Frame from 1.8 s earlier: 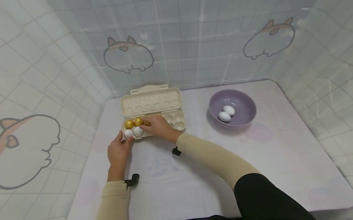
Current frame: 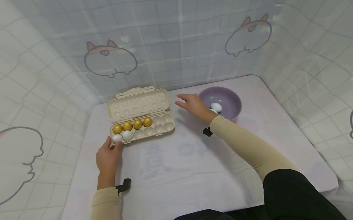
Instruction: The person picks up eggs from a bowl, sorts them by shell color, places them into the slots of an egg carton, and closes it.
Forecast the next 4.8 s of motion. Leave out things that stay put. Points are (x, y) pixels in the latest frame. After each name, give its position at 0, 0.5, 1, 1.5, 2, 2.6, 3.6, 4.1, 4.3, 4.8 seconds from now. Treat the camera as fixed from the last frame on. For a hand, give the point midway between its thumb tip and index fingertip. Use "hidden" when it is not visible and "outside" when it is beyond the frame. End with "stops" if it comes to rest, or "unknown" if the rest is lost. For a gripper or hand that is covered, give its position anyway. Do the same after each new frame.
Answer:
white egg: (216, 107) (216, 107) (216, 107) (216, 106) (214, 105) (214, 103) (202, 92) (191, 93) (186, 95) (176, 98)
right hand: (171, 99) (183, 97) (201, 95) (214, 107) (208, 104) (208, 103) (195, 91) (184, 93) (179, 94) (169, 99)

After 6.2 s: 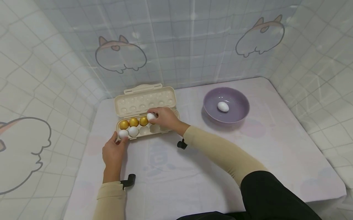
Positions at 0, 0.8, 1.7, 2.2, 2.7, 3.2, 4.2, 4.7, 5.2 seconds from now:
white egg: (151, 117) (145, 126) (143, 130) stops
right hand: (142, 118) (136, 127) (136, 129) (142, 119) (163, 104) (188, 94) (212, 103) (212, 108) (214, 105)

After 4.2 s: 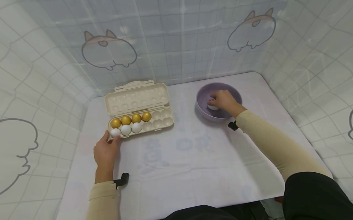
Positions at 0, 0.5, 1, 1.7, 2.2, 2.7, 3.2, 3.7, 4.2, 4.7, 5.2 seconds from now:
white egg: (213, 106) (213, 104) (213, 102) (209, 90) (198, 90) (184, 93) (174, 98) (160, 107) (150, 117) (146, 120) (146, 122)
right hand: (205, 100) (205, 104) (207, 102) (202, 88) (190, 88) (176, 92) (165, 98) (151, 107) (141, 116) (138, 120) (137, 122)

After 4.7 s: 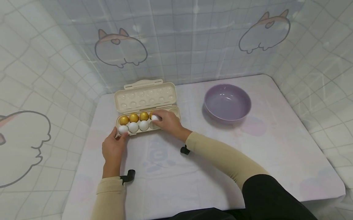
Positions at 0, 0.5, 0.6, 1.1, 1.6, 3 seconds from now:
cream egg carton with hinged lid: (147, 109) (147, 109) (147, 109) (147, 109) (147, 109) (147, 117)
right hand: (146, 119) (145, 120) (145, 120) (146, 122) (157, 101) (151, 104)

